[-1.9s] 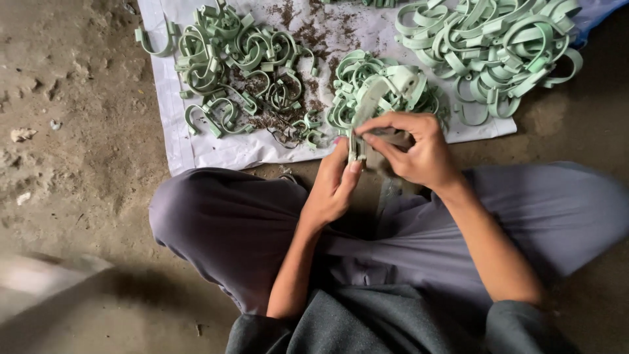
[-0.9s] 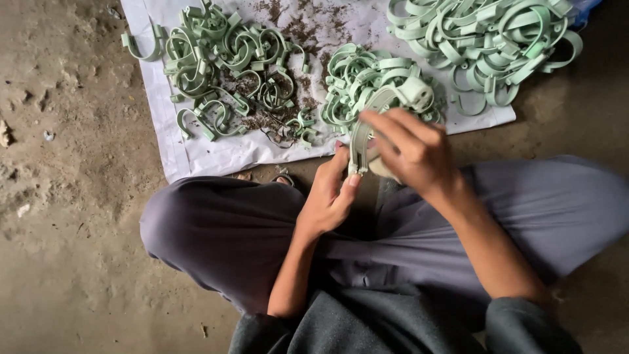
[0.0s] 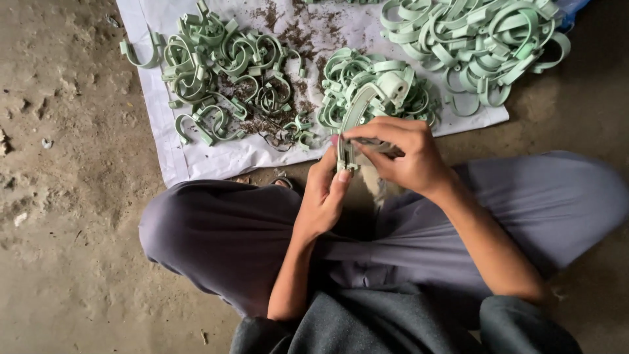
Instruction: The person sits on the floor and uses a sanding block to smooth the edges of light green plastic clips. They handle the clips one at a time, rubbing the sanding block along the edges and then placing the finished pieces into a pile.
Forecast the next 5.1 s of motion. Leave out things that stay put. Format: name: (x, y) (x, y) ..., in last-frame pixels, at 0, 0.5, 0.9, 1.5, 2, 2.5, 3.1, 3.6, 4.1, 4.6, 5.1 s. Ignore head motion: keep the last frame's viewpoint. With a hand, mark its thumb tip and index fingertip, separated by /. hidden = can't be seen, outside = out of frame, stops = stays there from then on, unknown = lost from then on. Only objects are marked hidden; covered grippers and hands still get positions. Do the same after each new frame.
light green U-shaped plastic clip: (355, 111) (358, 110) (363, 124) (355, 124) (347, 121) (347, 130) (360, 141) (339, 180) (331, 108) (320, 126) (356, 115)
gray-brown sanding cloth: (376, 163) (379, 150) (379, 141) (375, 134) (370, 147) (377, 162) (389, 163) (391, 129) (375, 155) (370, 166) (386, 167)
left hand: (346, 164)/(353, 169) (344, 162)/(352, 172) (348, 169)/(356, 181) (350, 171)/(357, 181) (346, 169)/(351, 173) (340, 165)/(347, 174) (352, 173)/(353, 187) (303, 176)/(318, 172) (352, 177)/(342, 135) (336, 160)/(338, 158) (368, 185)/(353, 153)
right hand: (355, 140)/(343, 132) (352, 139)/(340, 136) (389, 113)/(370, 102) (380, 111)/(360, 104) (354, 128)/(341, 121) (364, 133)/(342, 131) (384, 116)/(360, 115) (374, 141)/(354, 114) (341, 165)/(344, 146) (344, 164)/(336, 152) (369, 127)/(369, 139)

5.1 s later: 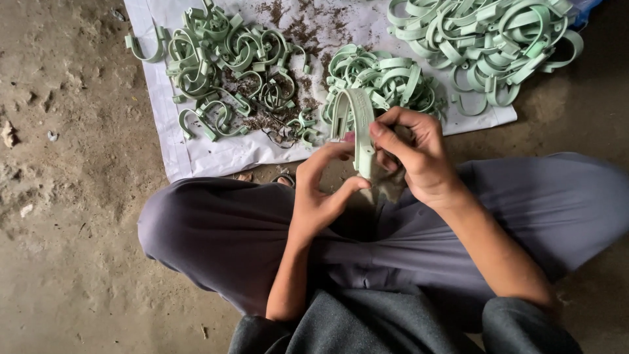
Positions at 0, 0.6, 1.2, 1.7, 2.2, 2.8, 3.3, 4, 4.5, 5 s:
light green U-shaped plastic clip: (360, 113) (311, 111) (315, 128) (331, 130) (357, 160) (337, 211) (330, 228) (319, 216) (324, 191) (324, 180)
gray-brown sanding cloth: (389, 167) (370, 159) (372, 174) (397, 181) (385, 144) (368, 168) (368, 166) (356, 175) (378, 156) (380, 166)
left hand: (370, 185)/(356, 152) (333, 158)/(341, 147) (330, 159)/(330, 163) (336, 176)/(350, 155) (336, 160)/(354, 161) (316, 169)/(320, 157) (327, 189)/(347, 165) (327, 158)/(332, 157) (349, 142)/(356, 154) (351, 138)/(358, 151)
right hand: (373, 126)/(372, 138) (355, 157)/(353, 148) (342, 163)/(334, 160) (384, 168)/(387, 156) (375, 132)/(359, 127) (347, 186)/(343, 151) (349, 194)/(350, 182) (341, 175)/(334, 170) (357, 142)/(355, 134) (354, 135)/(349, 139)

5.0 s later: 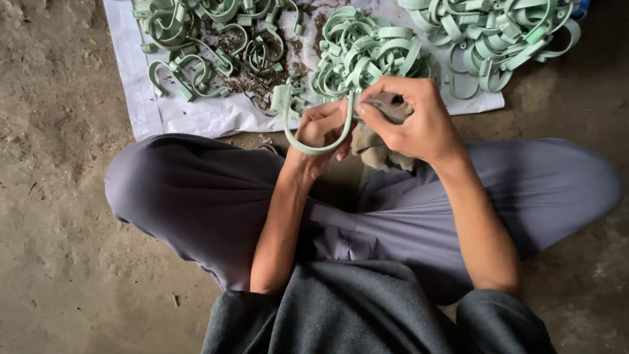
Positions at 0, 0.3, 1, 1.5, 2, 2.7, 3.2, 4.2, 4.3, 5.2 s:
light green U-shaped plastic clip: (316, 149) (313, 149) (329, 134) (336, 127) (328, 87) (326, 89) (334, 86) (338, 92) stops
gray-brown sanding cloth: (381, 138) (374, 133) (364, 113) (381, 127) (379, 102) (367, 101) (380, 109) (389, 118) (386, 115) (382, 122)
left hand: (350, 105)/(356, 120) (344, 100)/(355, 118) (348, 104)/(355, 118) (331, 98)/(343, 112) (320, 97)/(329, 119) (315, 98)/(325, 122) (331, 107)/(335, 134) (325, 110)/(337, 134) (326, 111)/(339, 134) (345, 116)/(341, 127)
right hand: (357, 101)/(351, 105) (349, 107)/(346, 106) (336, 109)/(326, 77) (352, 96)/(352, 75) (368, 64)/(371, 54) (342, 82)/(338, 78) (378, 49)/(376, 50) (378, 74)/(370, 69) (376, 71)/(371, 64) (389, 66)/(381, 54)

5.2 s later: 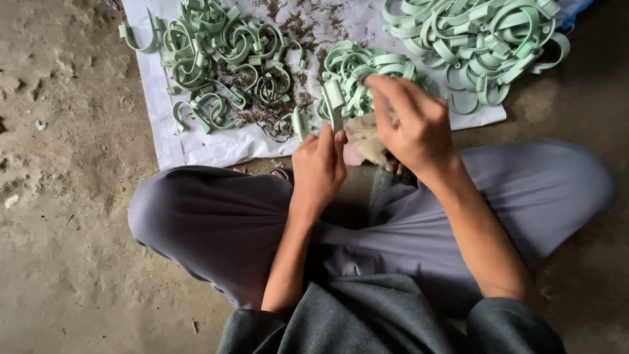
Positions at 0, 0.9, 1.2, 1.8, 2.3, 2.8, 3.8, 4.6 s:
light green U-shaped plastic clip: (333, 114) (344, 126) (348, 103) (339, 99) (349, 95) (348, 95) (344, 111) (336, 109)
gray-brown sanding cloth: (374, 138) (393, 117) (390, 121) (375, 127) (374, 133) (374, 148) (368, 122) (355, 143)
left hand: (340, 135)/(339, 146) (361, 152)/(373, 143) (355, 162)/(349, 148) (325, 138)/(341, 143) (352, 151)/(354, 143) (350, 149)/(351, 132) (336, 147)/(340, 157) (325, 145)/(338, 151)
right hand: (374, 89)/(366, 80) (366, 92)/(364, 74) (408, 83)/(402, 62) (363, 111)/(359, 103) (349, 110)/(345, 102) (352, 125)/(338, 123) (378, 97)/(350, 89) (347, 125)/(323, 126)

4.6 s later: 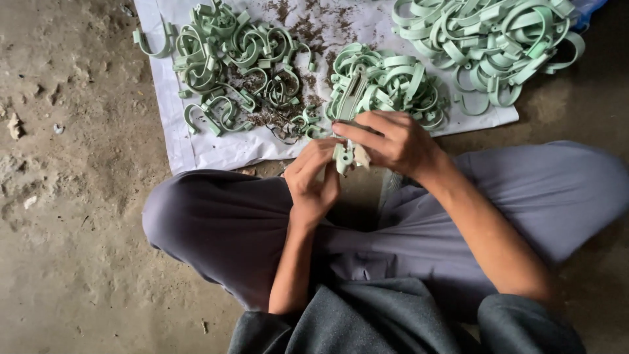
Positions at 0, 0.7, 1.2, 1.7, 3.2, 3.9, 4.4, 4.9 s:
light green U-shaped plastic clip: (346, 112) (320, 158) (339, 101) (325, 95) (323, 118) (333, 111) (348, 110) (361, 124)
gray-brown sanding cloth: (365, 146) (364, 117) (372, 132) (363, 161) (367, 142) (369, 135) (373, 166) (381, 157)
left hand: (335, 148)/(348, 154) (304, 139)/(320, 130) (358, 149)/(350, 137) (332, 145)/(337, 135) (339, 136)/(337, 129) (334, 137)/(335, 126) (342, 146)/(346, 147) (343, 149)/(356, 157)
right hand: (357, 128)/(333, 130) (351, 155)/(344, 134) (349, 127)/(346, 124) (343, 141)/(334, 131) (339, 139)/(339, 109) (356, 118)/(353, 99) (344, 141)/(339, 140) (372, 119)/(361, 116)

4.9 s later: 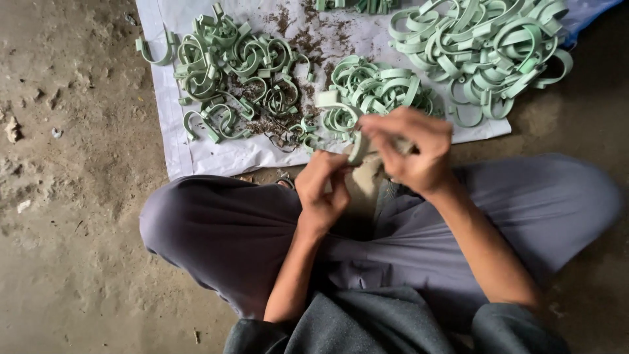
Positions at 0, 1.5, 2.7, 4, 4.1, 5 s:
light green U-shaped plastic clip: (359, 133) (414, 169) (289, 122) (352, 62) (359, 61) (333, 113)
gray-brown sanding cloth: (378, 165) (419, 138) (383, 122) (403, 87) (408, 91) (387, 106)
left hand: (341, 157)/(354, 165) (387, 195)/(386, 193) (284, 134)/(306, 130) (344, 88)/(343, 68) (354, 90)/(357, 83) (309, 90)/(320, 79)
right hand: (369, 128)/(359, 125) (403, 111)/(400, 106) (396, 91)/(386, 70) (418, 41)/(412, 36) (419, 44)/(413, 40) (360, 108)/(369, 86)

